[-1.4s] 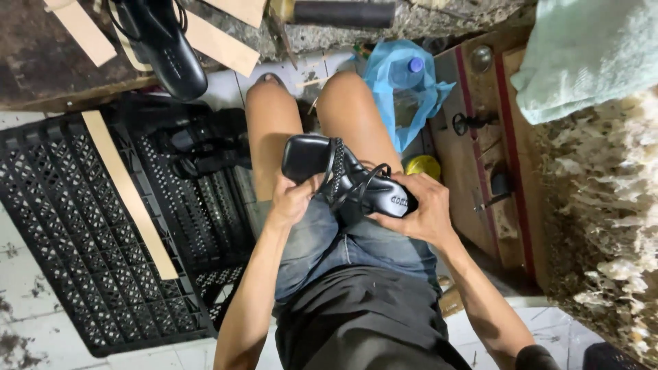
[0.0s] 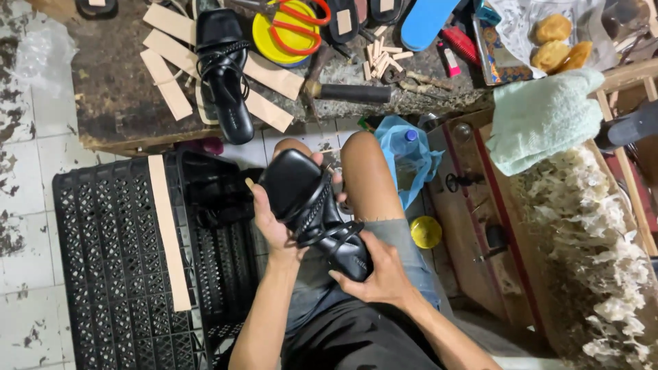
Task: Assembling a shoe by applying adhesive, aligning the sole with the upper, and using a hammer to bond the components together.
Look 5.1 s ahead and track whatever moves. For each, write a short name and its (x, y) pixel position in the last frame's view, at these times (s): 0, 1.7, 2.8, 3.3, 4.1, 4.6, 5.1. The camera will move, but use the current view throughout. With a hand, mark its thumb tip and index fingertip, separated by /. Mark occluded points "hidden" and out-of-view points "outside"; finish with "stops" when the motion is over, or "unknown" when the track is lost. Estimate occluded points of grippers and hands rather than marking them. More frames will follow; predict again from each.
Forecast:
black strappy sandal: (314, 214) (210, 60) hidden hidden hidden hidden hidden
dark grey shoe sole: (629, 126) (629, 126) (629, 126) outside outside outside outside
left hand: (256, 189)/(299, 157) (366, 218)/(354, 198) outside (628, 146)/(644, 147) (635, 185)/(639, 180) (619, 173)/outside (639, 199)/outside
right hand: (336, 272)/(352, 235) (383, 173)/(367, 145) outside (652, 243)/outside outside outside outside

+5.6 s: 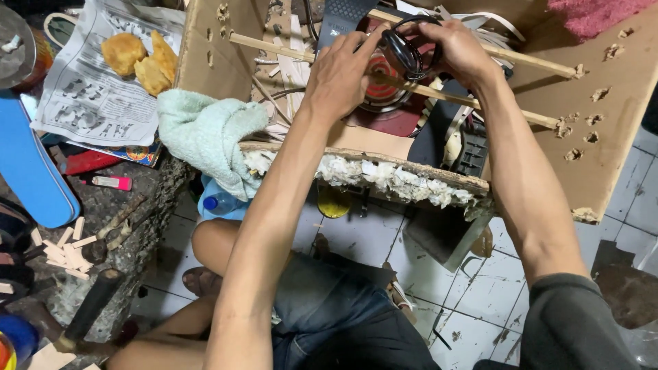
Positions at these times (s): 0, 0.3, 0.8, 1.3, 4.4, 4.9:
black strappy sandal with pink underside: (411, 49) (407, 49) (403, 50) (403, 50) (387, 78) outside
dark grey shoe sole: (342, 20) (340, 22) (340, 25) (339, 27) (335, 38) (335, 38)
left hand: (364, 79)/(381, 27) (350, 74)/(373, 33) (315, 87)/(342, 57) (316, 86)/(342, 56) (303, 137)/(272, 76) outside
right hand: (417, 26)/(398, 35) (417, 26)/(397, 35) (417, 28)/(397, 37) (418, 28)/(397, 36) (437, 42)/(445, 32) outside/(173, 354)

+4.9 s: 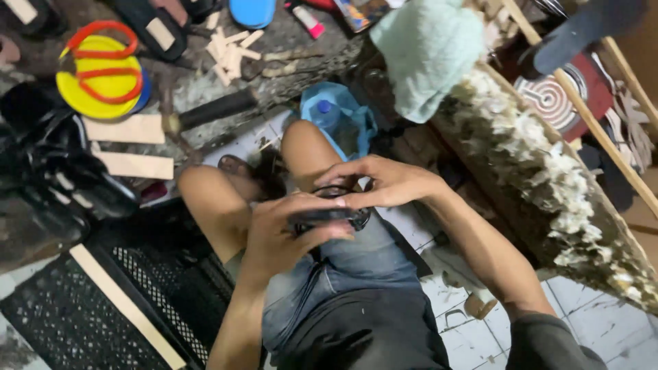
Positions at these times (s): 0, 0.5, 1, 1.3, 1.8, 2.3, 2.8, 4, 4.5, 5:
black strappy sandal with pink underside: (331, 211) (313, 253) (313, 243) (315, 243) (322, 243) (283, 235) (280, 225) (281, 221) (280, 221) (276, 223)
hammer with black handle: (206, 112) (189, 122) (336, 196) (324, 173) (344, 185) (366, 197) (335, 199) (385, 220) (376, 224) (367, 248)
left hand: (336, 231)/(343, 217) (285, 239)/(276, 234) (286, 223)/(281, 222) (291, 224)/(286, 222) (295, 223)/(290, 222) (252, 233)/(238, 221) (244, 240)/(229, 236) (246, 243)/(234, 242) (245, 242)/(233, 242) (240, 240)/(228, 241)
right hand: (339, 200)/(319, 185) (196, 135)/(180, 112) (295, 214)/(306, 200) (300, 193)/(311, 209) (321, 199)/(324, 223) (339, 212)/(339, 227) (321, 212)/(329, 231) (378, 222)/(361, 233) (365, 231)/(353, 244) (348, 257)/(342, 273)

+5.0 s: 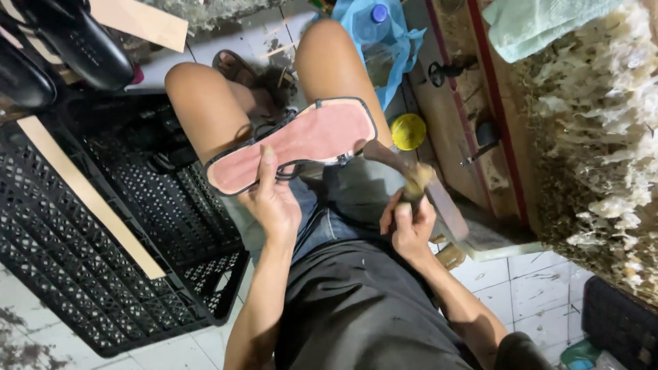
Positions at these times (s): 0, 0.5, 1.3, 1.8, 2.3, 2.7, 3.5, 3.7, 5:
black strappy sandal with pink underside: (294, 145) (302, 149) (313, 137) (308, 128) (304, 141) (304, 141) (304, 141) (300, 143) (306, 139)
hammer with black handle: (413, 193) (369, 172) outside stops
small beige strip: hidden hidden hidden outside (294, 183) (294, 198) (290, 162) (269, 164) (273, 156)
left hand: (270, 154)/(252, 152) (264, 156)/(251, 146) (239, 152)/(209, 134) (229, 115)/(213, 97) (282, 188)/(279, 173) (285, 211)/(273, 196) (218, 200)/(222, 203) (249, 199)/(251, 205) (263, 184)/(263, 191)
right hand: (400, 199)/(386, 214) (352, 178)/(356, 171) outside outside (288, 189)/(280, 184) (297, 211)/(292, 212) (294, 164)/(296, 169) (273, 162)/(275, 169) (278, 149)/(291, 145)

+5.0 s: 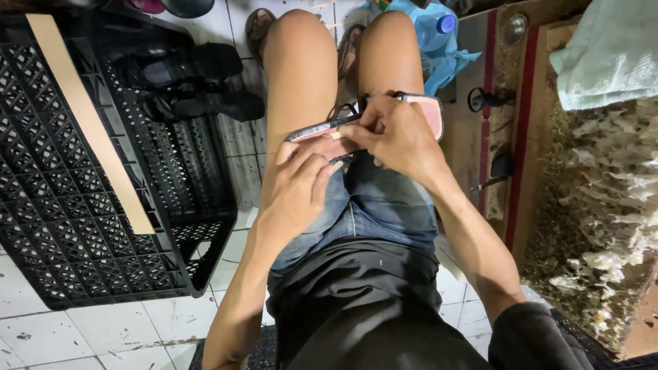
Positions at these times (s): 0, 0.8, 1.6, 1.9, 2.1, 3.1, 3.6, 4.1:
black strappy sandal with pink underside: (360, 125) (360, 130) (363, 129) (363, 128) (363, 126) (361, 186) (433, 188) (547, 198)
small beige strip: (331, 135) (341, 132) (341, 132) (341, 132) (341, 132) (386, 180) (508, 200) (508, 200)
small beige strip: hidden (360, 175) (346, 150) (346, 149) (348, 145) (374, 194) (489, 196) (489, 196)
left hand: (336, 162)/(329, 169) (312, 151)/(286, 133) (324, 148)/(304, 123) (350, 153)/(312, 122) (342, 147)/(309, 120) (370, 177)/(357, 148) (502, 180)/(503, 160) outside
right hand: (352, 129)/(363, 128) (372, 183)/(370, 168) (359, 150)/(367, 147) (358, 147)/(368, 145) (364, 136)/(375, 132) (399, 192)/(405, 187) (539, 178)/(547, 169) outside

